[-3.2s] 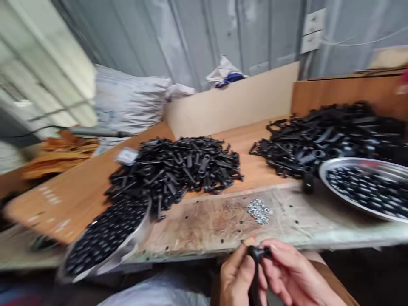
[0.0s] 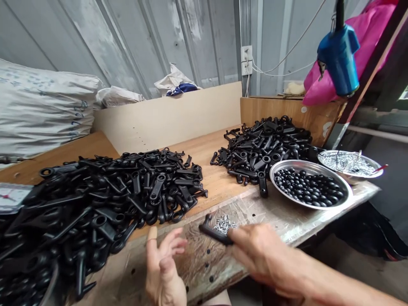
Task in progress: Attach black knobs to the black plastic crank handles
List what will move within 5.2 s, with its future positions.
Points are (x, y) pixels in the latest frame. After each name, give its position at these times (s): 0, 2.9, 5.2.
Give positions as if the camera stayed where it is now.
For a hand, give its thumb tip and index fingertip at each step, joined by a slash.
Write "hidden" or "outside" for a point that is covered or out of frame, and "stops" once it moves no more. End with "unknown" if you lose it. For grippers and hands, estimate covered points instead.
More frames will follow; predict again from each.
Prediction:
black plastic crank handle: hidden (220, 299) outside
left hand: (158, 262)/(157, 226) (213, 274)/(222, 270) unknown
right hand: (231, 245)/(236, 252) (288, 174)/(290, 176) (253, 273)/(249, 298)

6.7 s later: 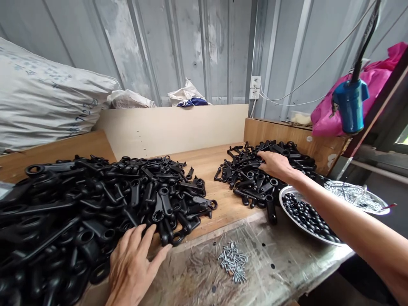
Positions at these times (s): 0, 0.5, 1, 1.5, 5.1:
black plastic crank handle: hidden hidden (145, 267) (134, 259) outside
small black round knob: hidden hidden hidden (291, 290) outside
left hand: (161, 242)/(155, 229) (168, 232)/(165, 232) (129, 289)/(143, 256) (148, 257)/(144, 262) unknown
right hand: (265, 166)/(259, 162) (318, 221)/(304, 218) (312, 200)/(314, 202) outside/(275, 288) outside

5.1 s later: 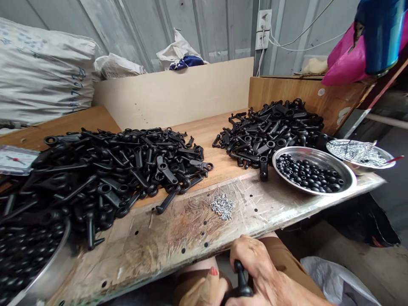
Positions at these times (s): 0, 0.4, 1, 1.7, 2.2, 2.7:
black plastic crank handle: (236, 292) (226, 229) hidden hidden hidden hidden
small black round knob: (238, 266) (241, 211) hidden hidden hidden hidden
black plastic crank handle: (168, 201) (168, 201) (161, 212) (149, 232) (182, 287) (201, 264)
right hand: (220, 296)/(232, 273) (225, 238)/(237, 218) (293, 159)/(291, 163) (303, 167)/(294, 165) unknown

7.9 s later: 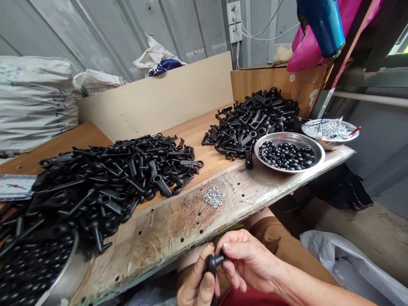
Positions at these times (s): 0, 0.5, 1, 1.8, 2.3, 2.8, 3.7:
black plastic crank handle: hidden (221, 289) outside (249, 260) (253, 270) (237, 230) hidden
small black round knob: (224, 253) (230, 267) (239, 256) (251, 242) (256, 256) (246, 216) hidden
right hand: (223, 245)/(217, 259) (230, 259)/(229, 273) (252, 274)/(254, 290) (246, 287)/(241, 246) (248, 242)/(257, 260) (236, 232)/(235, 220) (253, 138)/(251, 140)

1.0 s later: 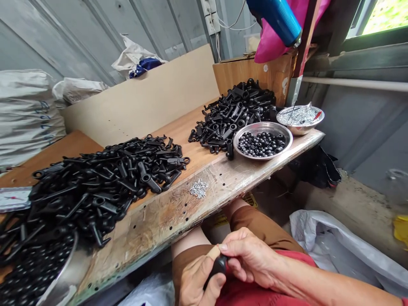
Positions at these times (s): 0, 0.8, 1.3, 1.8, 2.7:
black plastic crank handle: (216, 271) (221, 238) (224, 245) (214, 215) hidden
small black round knob: (212, 235) (226, 224) (231, 235) (222, 202) hidden
left hand: (221, 278)/(223, 247) (217, 246)/(208, 215) (216, 246)/(211, 217) (170, 202)/(157, 187) (142, 195)/(139, 192)
right hand: (218, 247)/(224, 260) (217, 259)/(218, 228) (223, 224)/(233, 238) (212, 217)/(214, 207) (229, 132)/(228, 133)

